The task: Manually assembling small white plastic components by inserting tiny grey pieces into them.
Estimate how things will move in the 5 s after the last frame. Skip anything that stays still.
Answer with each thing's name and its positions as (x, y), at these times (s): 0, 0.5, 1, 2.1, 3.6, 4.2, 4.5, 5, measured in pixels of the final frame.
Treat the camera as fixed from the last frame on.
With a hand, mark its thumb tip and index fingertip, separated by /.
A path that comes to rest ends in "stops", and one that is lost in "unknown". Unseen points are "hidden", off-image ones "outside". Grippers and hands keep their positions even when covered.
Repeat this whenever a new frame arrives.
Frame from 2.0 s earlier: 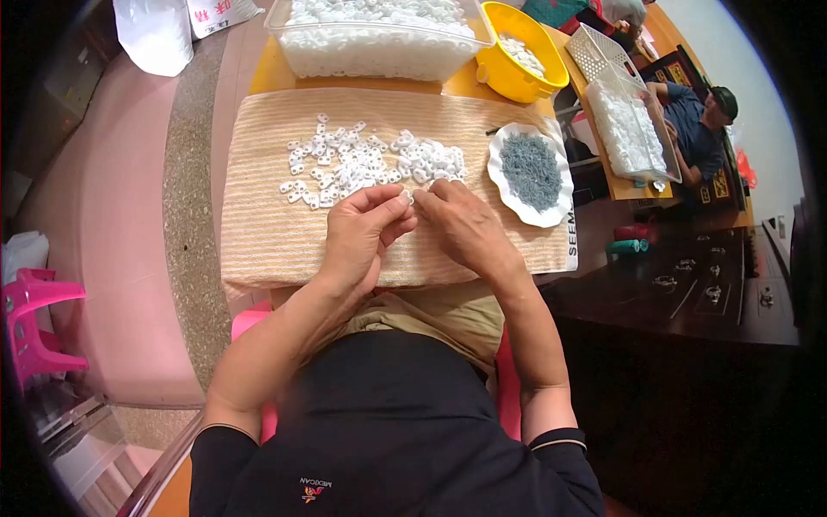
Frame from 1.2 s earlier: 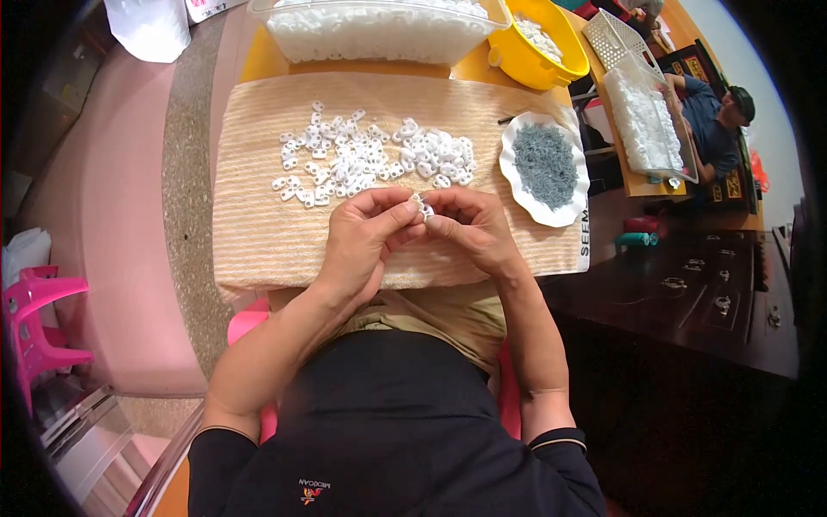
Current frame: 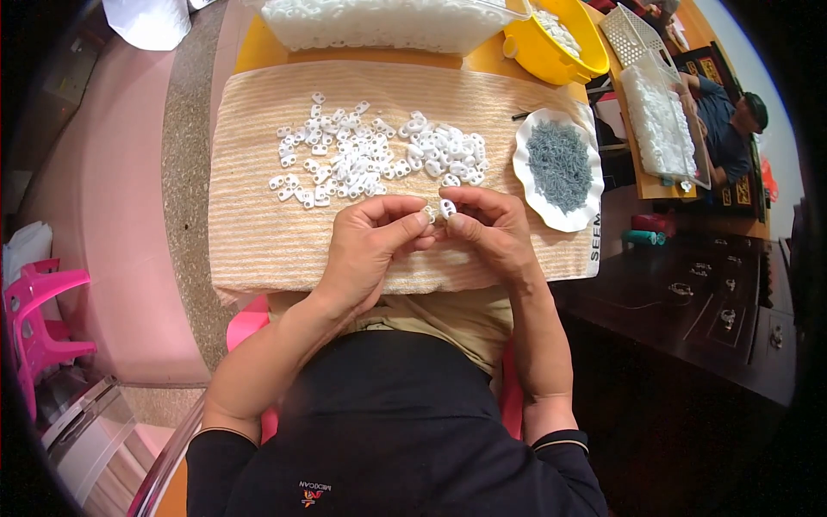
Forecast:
small white plastic insert: (428, 213) (432, 216) (434, 218) (444, 228) hidden hidden hidden hidden
white two-hole plastic shell: (447, 208) (444, 212) hidden (452, 229) hidden hidden hidden hidden
left hand: (420, 214)/(426, 206) (425, 217)/(430, 209) (427, 221)/(432, 211) (440, 230)/(439, 220) (440, 223)/(442, 228) (436, 221)/(436, 225) stops

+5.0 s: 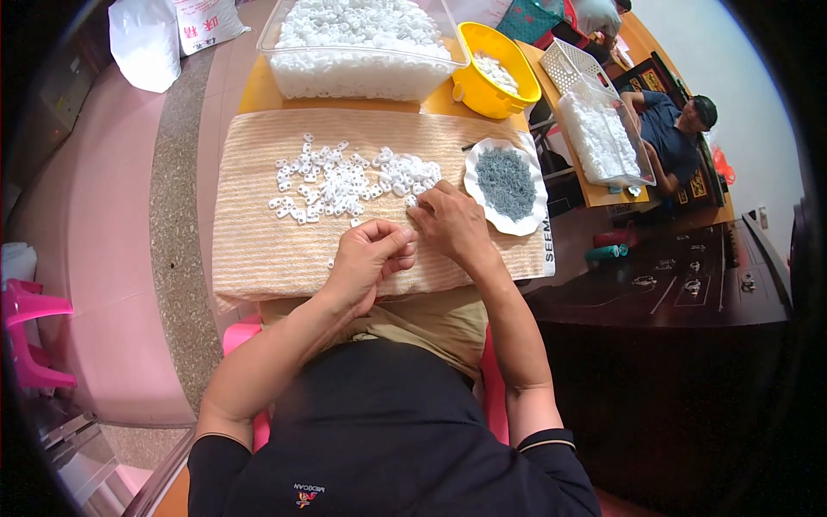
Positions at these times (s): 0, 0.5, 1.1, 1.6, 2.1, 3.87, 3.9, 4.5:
white two-hole plastic shell: (411, 200) (410, 213) (406, 225) (395, 219) (393, 212) stops
small white plastic insert: hidden (415, 212) (413, 229) (421, 214) (414, 227) (414, 234) stops
left hand: (405, 231)/(406, 235) (403, 227)/(405, 228) (405, 227)/(405, 220) (394, 222)/(396, 209) (409, 228)/(410, 222) (409, 231)/(411, 237) stops
right hand: (418, 209)/(426, 207) (420, 216)/(421, 215) (416, 234)/(415, 242) (423, 220)/(425, 229) (419, 235)/(419, 240) (486, 225)/(496, 208) (486, 225)/(496, 209) (491, 224)/(496, 216)

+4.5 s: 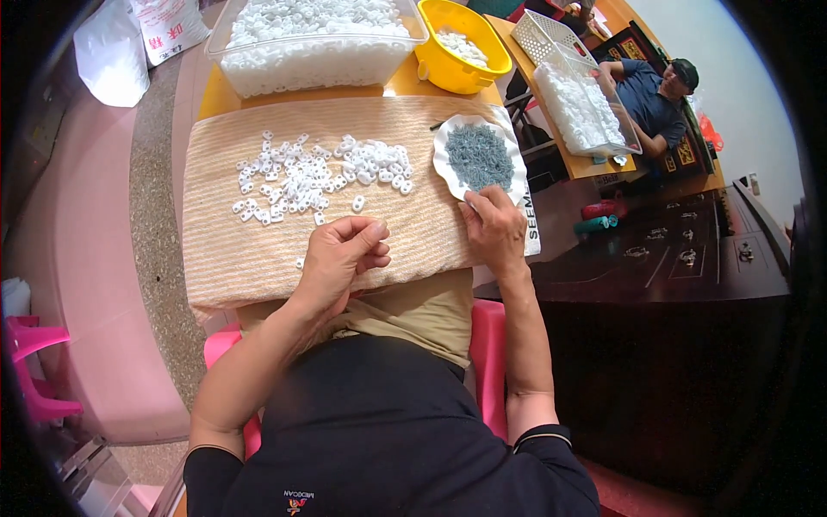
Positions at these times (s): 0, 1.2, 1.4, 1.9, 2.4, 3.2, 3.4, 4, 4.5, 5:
small white plastic insert: (385, 225) (393, 236) (394, 237) (394, 242) (395, 244) (395, 240) (394, 241) (394, 241) (385, 231) (387, 230)
left hand: (379, 225)/(383, 231) (385, 237)/(391, 230) (387, 237)/(392, 231) (388, 241)/(393, 234) (390, 245)/(392, 239) (391, 244)/(393, 237) (391, 244)/(392, 236) (391, 244)/(393, 237) (383, 236)/(383, 228) (382, 235)/(383, 227)
right hand: (467, 205)/(471, 196) (406, 241)/(404, 240) (408, 242)/(406, 241) (406, 244)/(404, 244) (405, 247)/(404, 248) (405, 241)/(401, 239) (404, 242)/(401, 241) (402, 242)/(398, 245) (416, 206)/(414, 200) (407, 194)/(409, 185)

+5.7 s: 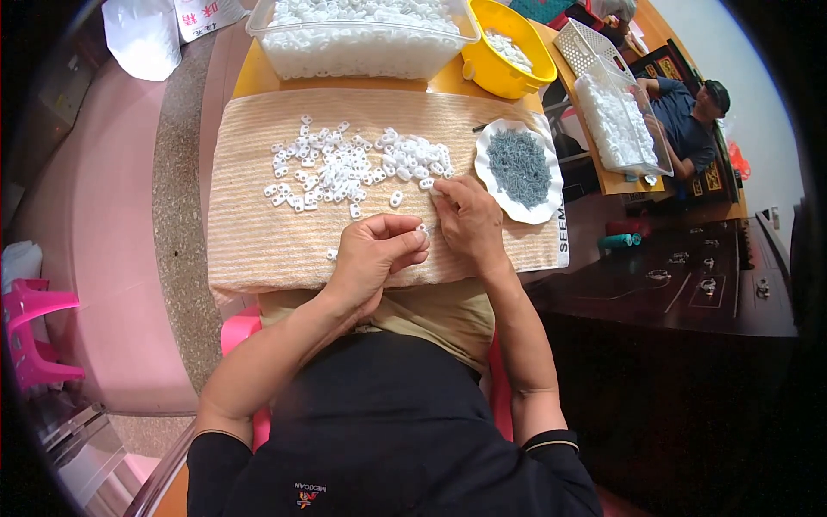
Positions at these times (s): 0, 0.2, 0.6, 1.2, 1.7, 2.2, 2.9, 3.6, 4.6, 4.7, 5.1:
white two-hole plastic shell: (435, 191) hidden hidden hidden (434, 218) (433, 219) (426, 224) stops
right hand: (440, 196)/(439, 187) (440, 197)/(440, 190) (450, 207)/(444, 198) (443, 208)/(438, 199) (437, 230)/(433, 211) (436, 230)/(427, 208) (432, 237)/(420, 215) (429, 239)/(419, 216) (433, 239)/(422, 218) stops

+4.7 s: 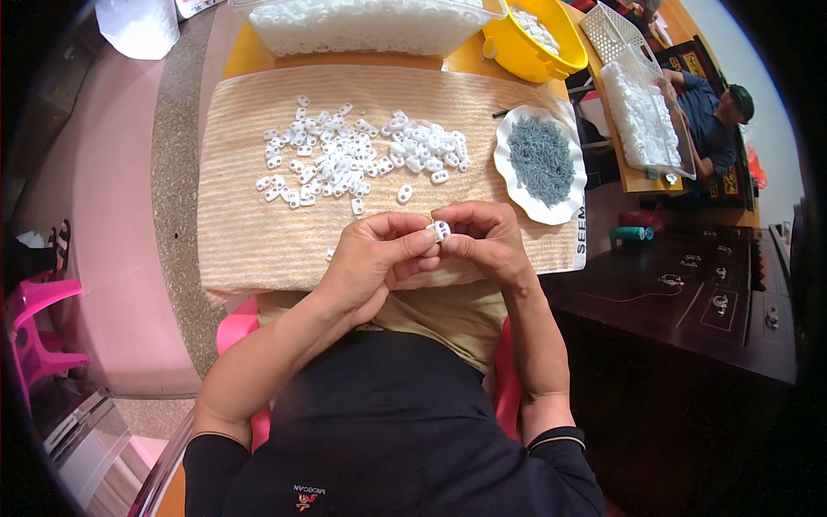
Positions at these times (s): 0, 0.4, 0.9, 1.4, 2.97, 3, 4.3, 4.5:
right hand: (446, 242)/(433, 216) (447, 246)/(433, 220) (443, 253)/(434, 226) (442, 248)/(430, 225) (574, 48)/(575, 46) (571, 54)/(574, 50) (443, 214)/(443, 220) (443, 225)/(439, 230)

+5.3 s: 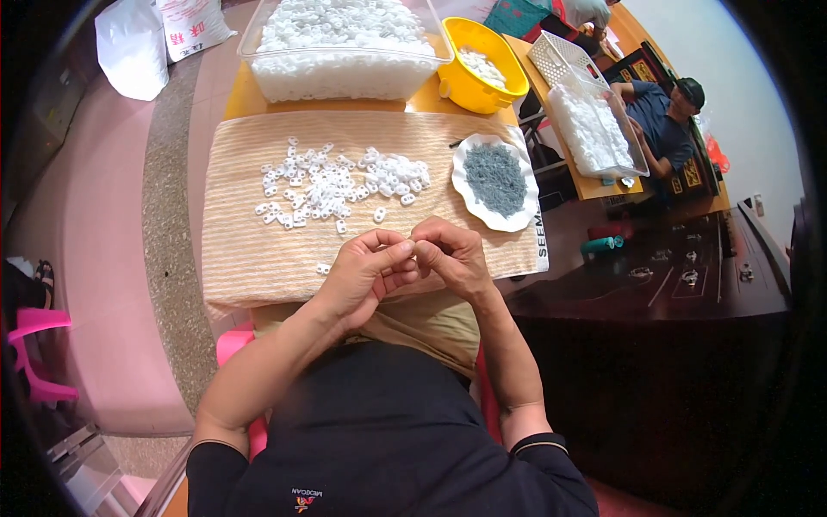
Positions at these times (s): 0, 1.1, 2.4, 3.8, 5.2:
left hand: (405, 244)/(405, 244) (418, 260)/(422, 247) (417, 258)/(417, 254) stops
right hand: (418, 247)/(413, 243) (474, 218)/(483, 202) (485, 208)/(489, 205) (426, 254)/(422, 252) (418, 253)/(413, 260)

